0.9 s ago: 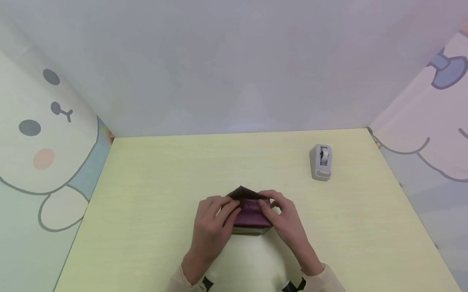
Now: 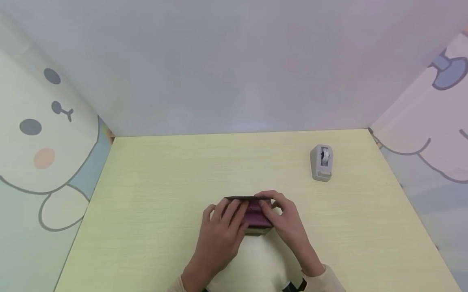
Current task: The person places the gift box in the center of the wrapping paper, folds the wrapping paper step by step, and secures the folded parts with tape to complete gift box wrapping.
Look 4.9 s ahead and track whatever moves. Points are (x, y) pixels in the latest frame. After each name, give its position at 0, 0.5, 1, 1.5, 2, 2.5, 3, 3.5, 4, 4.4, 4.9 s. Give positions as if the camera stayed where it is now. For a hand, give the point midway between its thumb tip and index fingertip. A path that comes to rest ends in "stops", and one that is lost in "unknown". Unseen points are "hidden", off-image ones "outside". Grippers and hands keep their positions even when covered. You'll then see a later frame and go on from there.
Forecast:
left hand: (248, 217) (250, 218) (249, 219) (249, 218) (246, 219) (240, 213) (243, 216) (247, 224) stops
right hand: (258, 202) (258, 202) (251, 197) (243, 197) (244, 207) (244, 215) (255, 213) (252, 223) (295, 197) (339, 173) (331, 170)

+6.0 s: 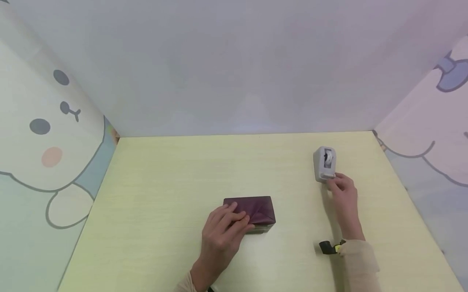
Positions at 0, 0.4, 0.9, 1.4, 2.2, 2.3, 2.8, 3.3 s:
gift box wrapped in purple paper: (250, 213) (250, 212) (250, 214) (249, 214) (248, 215) (248, 215) (250, 215) (246, 183)
piece of clear tape: (328, 178) (329, 182) (296, 190) (251, 218) (247, 220) (249, 221) (250, 220) hidden
left hand: (252, 225) (251, 224) (246, 223) (242, 222) (243, 229) (243, 230) (237, 217) (230, 195)
right hand: (332, 183) (331, 188) (298, 190) (246, 203) (254, 210) (257, 211) (264, 214) (262, 198)

